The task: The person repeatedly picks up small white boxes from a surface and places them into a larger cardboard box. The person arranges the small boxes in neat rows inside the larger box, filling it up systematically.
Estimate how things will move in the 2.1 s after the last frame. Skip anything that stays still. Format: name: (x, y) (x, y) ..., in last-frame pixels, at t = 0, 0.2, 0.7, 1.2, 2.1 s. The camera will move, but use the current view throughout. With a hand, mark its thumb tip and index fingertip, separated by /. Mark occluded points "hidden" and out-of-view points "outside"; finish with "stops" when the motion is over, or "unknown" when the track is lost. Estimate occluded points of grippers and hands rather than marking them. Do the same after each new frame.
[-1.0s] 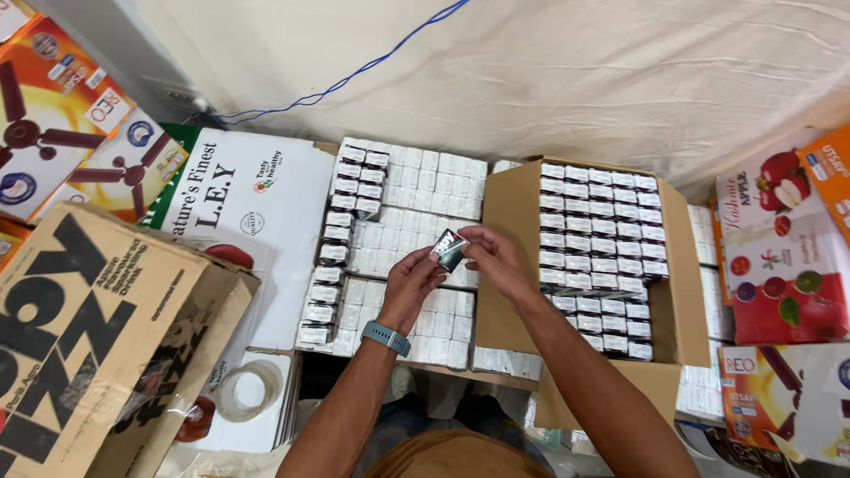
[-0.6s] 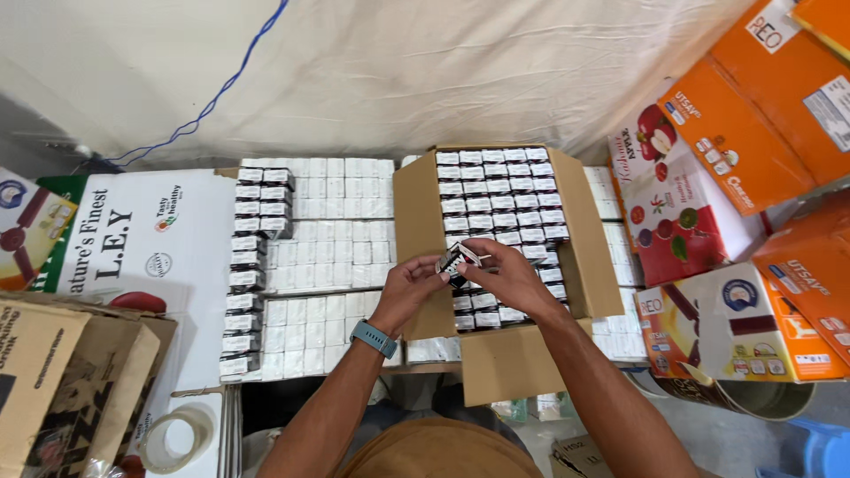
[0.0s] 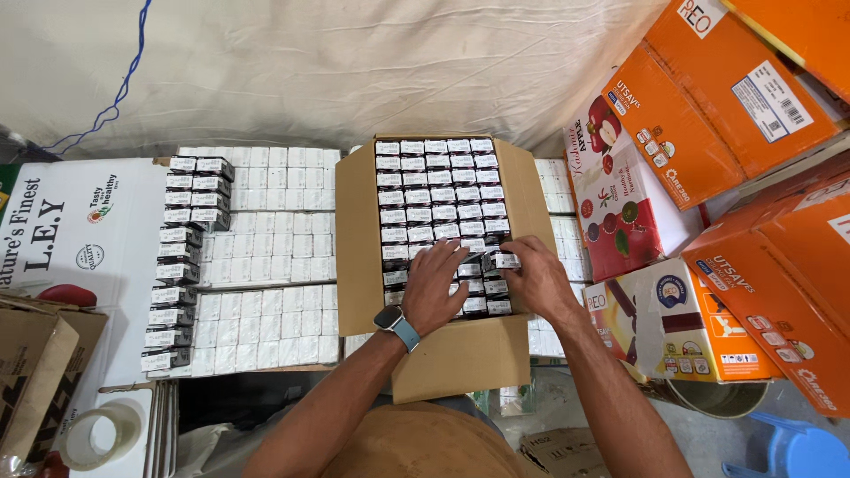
small black and white box: (502, 262) (498, 247) (495, 240) (496, 240) (469, 244)
left hand: (464, 282)/(468, 249) (471, 285)/(477, 246) (468, 287)/(475, 245) (468, 287)/(475, 245) (408, 272)/(405, 239)
right hand: (504, 277)/(500, 249) (501, 258)/(496, 236) (497, 253)/(492, 233) (496, 255)/(489, 238) (455, 252)/(447, 225)

